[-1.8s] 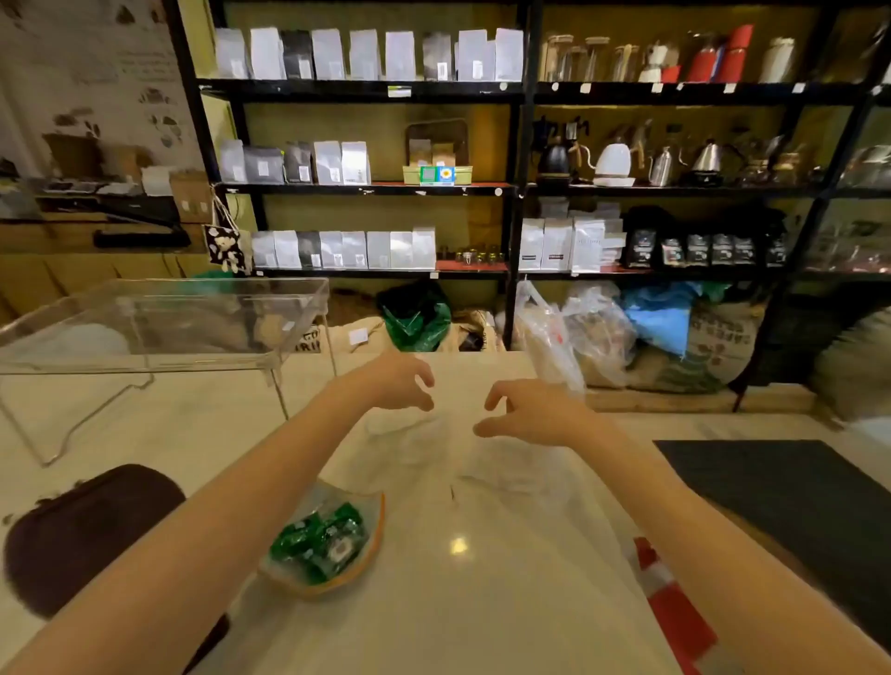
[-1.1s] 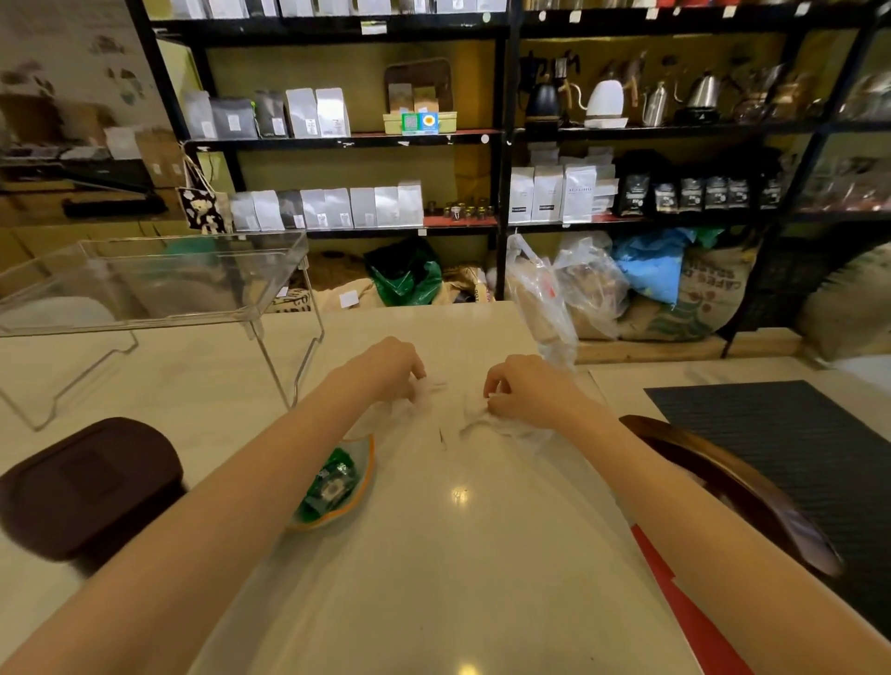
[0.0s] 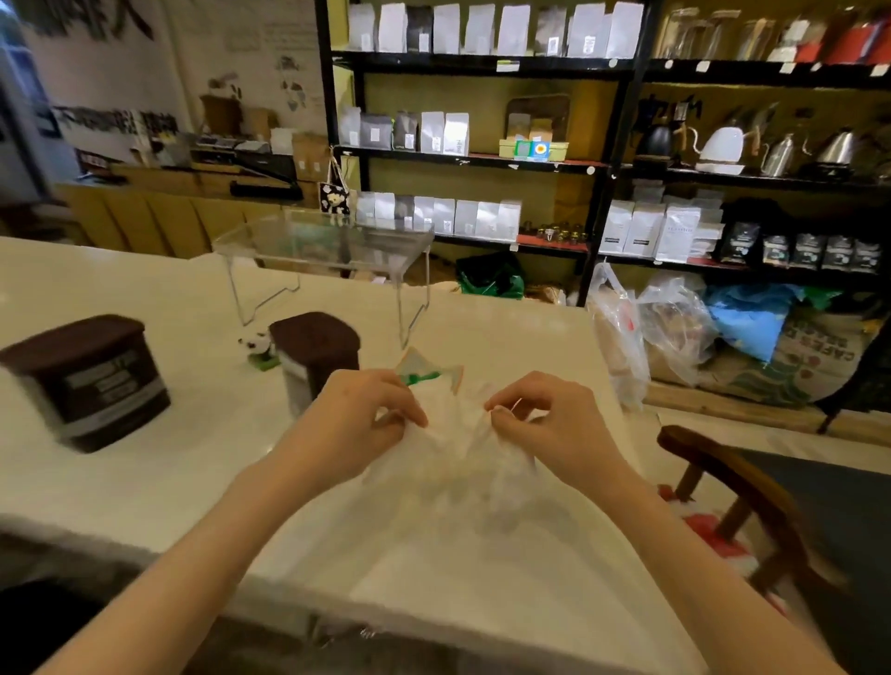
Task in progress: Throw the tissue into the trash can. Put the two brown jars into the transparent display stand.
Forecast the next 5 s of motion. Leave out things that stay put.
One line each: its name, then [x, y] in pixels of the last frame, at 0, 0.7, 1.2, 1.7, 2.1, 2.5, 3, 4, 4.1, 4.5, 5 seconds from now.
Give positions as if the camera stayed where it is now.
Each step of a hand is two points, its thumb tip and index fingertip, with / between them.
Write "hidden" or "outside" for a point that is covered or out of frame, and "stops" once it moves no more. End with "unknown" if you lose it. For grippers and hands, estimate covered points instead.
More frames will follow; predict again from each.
white tissue: [422, 448] outside outside outside hidden hidden hidden hidden hidden hidden hidden
white tissue: [498, 459] outside outside outside hidden hidden hidden hidden hidden hidden hidden
brown cocoa jar: [317, 359] [317, 359] [317, 359] [317, 359] [317, 359] [317, 359] [317, 359] [325, 368] [323, 370] [269, 290] [248, 148]
left hand: [400, 420]/[427, 426] outside outside outside outside outside [209, 422]/[232, 371] [328, 402]/[294, 296] [326, 399]/[299, 298] [276, 308]/[254, 210] [248, 152]/[224, 62]
right hand: [494, 412]/[486, 407] outside outside outside outside outside [253, 403]/[269, 353] [305, 381]/[337, 327] [304, 381]/[337, 327] [246, 291]/[273, 237] [210, 121]/[251, 92]

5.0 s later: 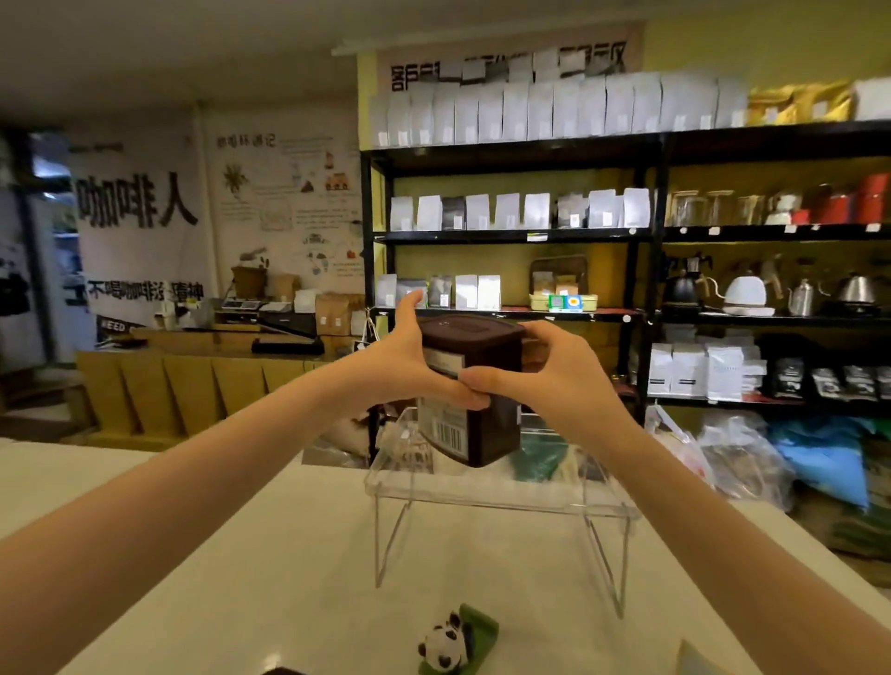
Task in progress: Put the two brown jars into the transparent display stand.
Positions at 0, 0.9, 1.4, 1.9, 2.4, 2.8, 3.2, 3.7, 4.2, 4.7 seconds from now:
brown cocoa jar: [471, 390] [426, 403] [425, 406] [424, 406] [419, 398] stops
brown cocoa jar: outside outside outside outside outside outside outside outside [446, 419] [470, 417]
left hand: [480, 398]/[426, 288] [407, 412]/[431, 369] [405, 406]/[421, 368] [410, 420]/[414, 380] [287, 527]/[310, 468] outside outside outside/[309, 614] [438, 443]/[442, 371] [469, 433]/[463, 391]
right hand: [458, 372]/[485, 326] [429, 397]/[436, 374] [433, 413]/[440, 382] [425, 421]/[433, 389] [396, 572]/[393, 490] outside outside outside/[371, 596] [447, 436]/[477, 383] [473, 435]/[483, 389]

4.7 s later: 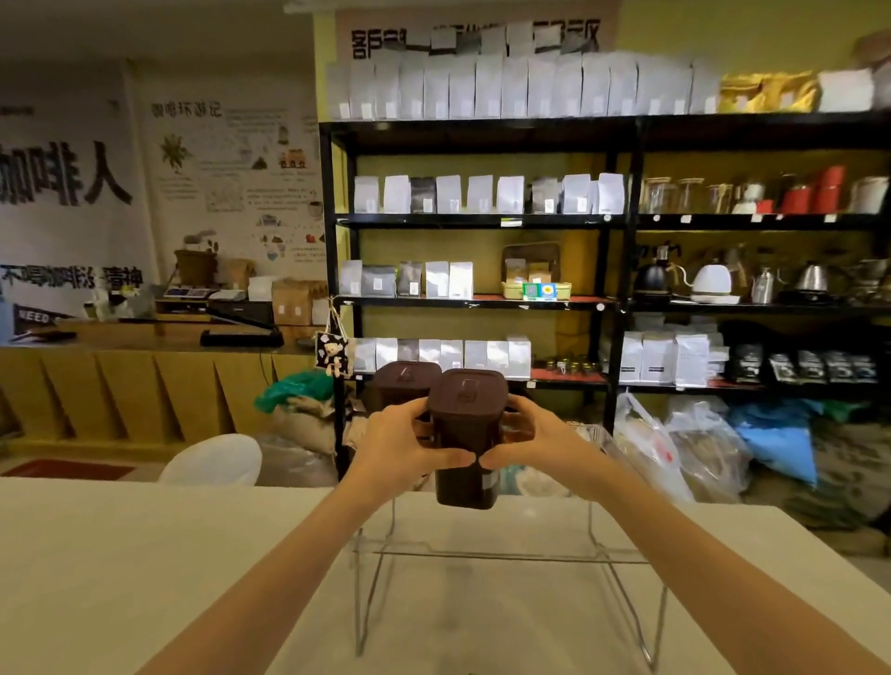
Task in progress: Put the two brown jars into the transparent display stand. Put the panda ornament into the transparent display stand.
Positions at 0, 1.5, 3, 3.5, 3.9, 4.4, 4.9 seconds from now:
brown cocoa jar: [468, 436] [475, 418] stops
panda ornament on green base: outside outside outside [523, 659] [570, 492] [566, 431] [566, 435]
left hand: [472, 460]/[460, 406] [471, 427]/[456, 417] outside outside/[536, 623] [566, 507]/[577, 456] [570, 442]/[568, 409] [566, 444]/[561, 412]
right hand: [476, 461]/[482, 400] [481, 443]/[485, 401] outside/[481, 668] outside/[534, 628] [620, 523]/[604, 502] [599, 448]/[590, 441] [593, 443]/[589, 447]

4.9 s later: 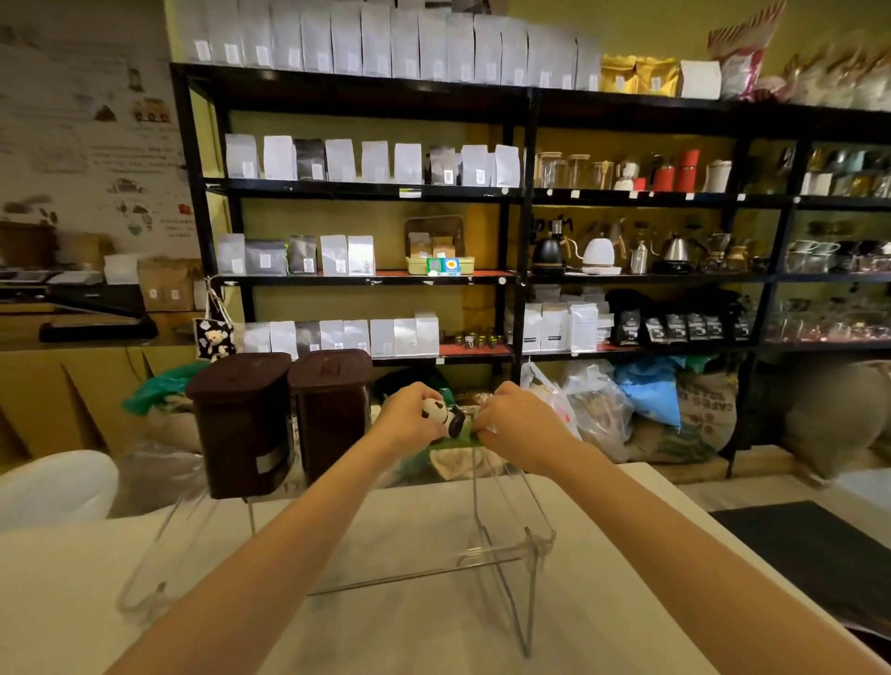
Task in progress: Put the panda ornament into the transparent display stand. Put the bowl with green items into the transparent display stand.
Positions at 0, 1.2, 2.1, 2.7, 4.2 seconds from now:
panda ornament on green base: [445, 420] [430, 411] stops
orange-rimmed bowl with green packets: outside outside outside outside [460, 451]
left hand: [444, 431]/[440, 396] [538, 449]/[533, 404] outside outside/[627, 655] [461, 486]/[450, 446]
right hand: [473, 427]/[471, 430] [593, 479]/[581, 432] outside outside [484, 476]/[485, 436]

